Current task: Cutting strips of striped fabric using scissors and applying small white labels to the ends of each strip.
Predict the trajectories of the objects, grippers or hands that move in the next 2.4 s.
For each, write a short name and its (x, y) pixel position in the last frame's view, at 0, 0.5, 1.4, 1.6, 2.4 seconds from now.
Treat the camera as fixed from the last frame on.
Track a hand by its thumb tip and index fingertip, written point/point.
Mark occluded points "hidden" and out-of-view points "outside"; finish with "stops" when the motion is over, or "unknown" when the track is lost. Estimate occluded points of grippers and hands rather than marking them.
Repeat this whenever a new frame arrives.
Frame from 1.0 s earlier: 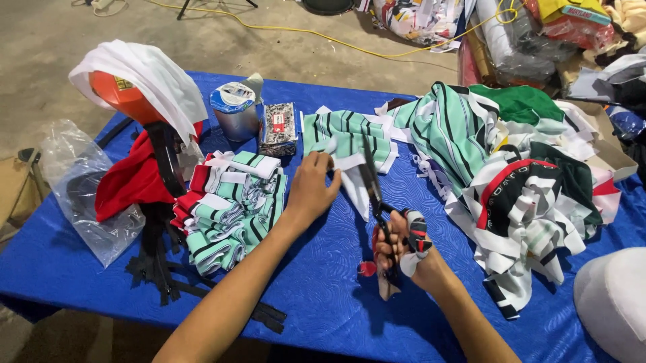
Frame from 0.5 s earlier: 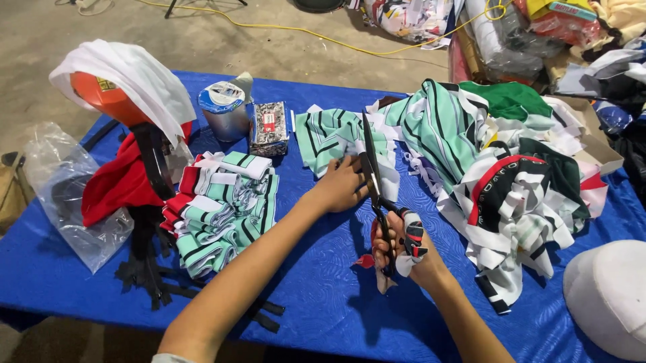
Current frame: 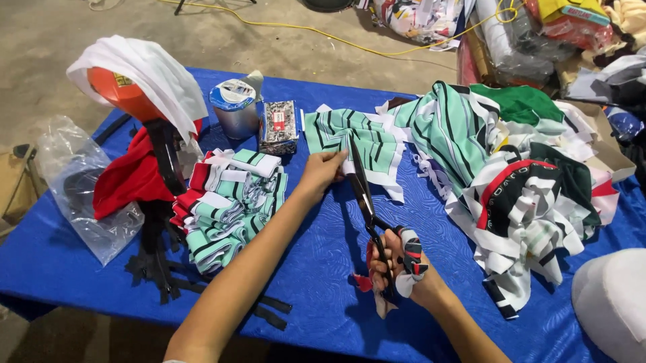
large black scissors: (369, 220) (362, 244) (360, 243) (361, 244) (356, 243)
left hand: (346, 151)/(345, 161) (345, 176)/(333, 172) (331, 176)/(323, 172) (336, 176)/(323, 176) (324, 180)/(308, 164)
right hand: (386, 231)/(377, 257) (378, 249)/(366, 282) (387, 240)/(372, 283) (382, 246)/(367, 289) (367, 248)/(367, 281)

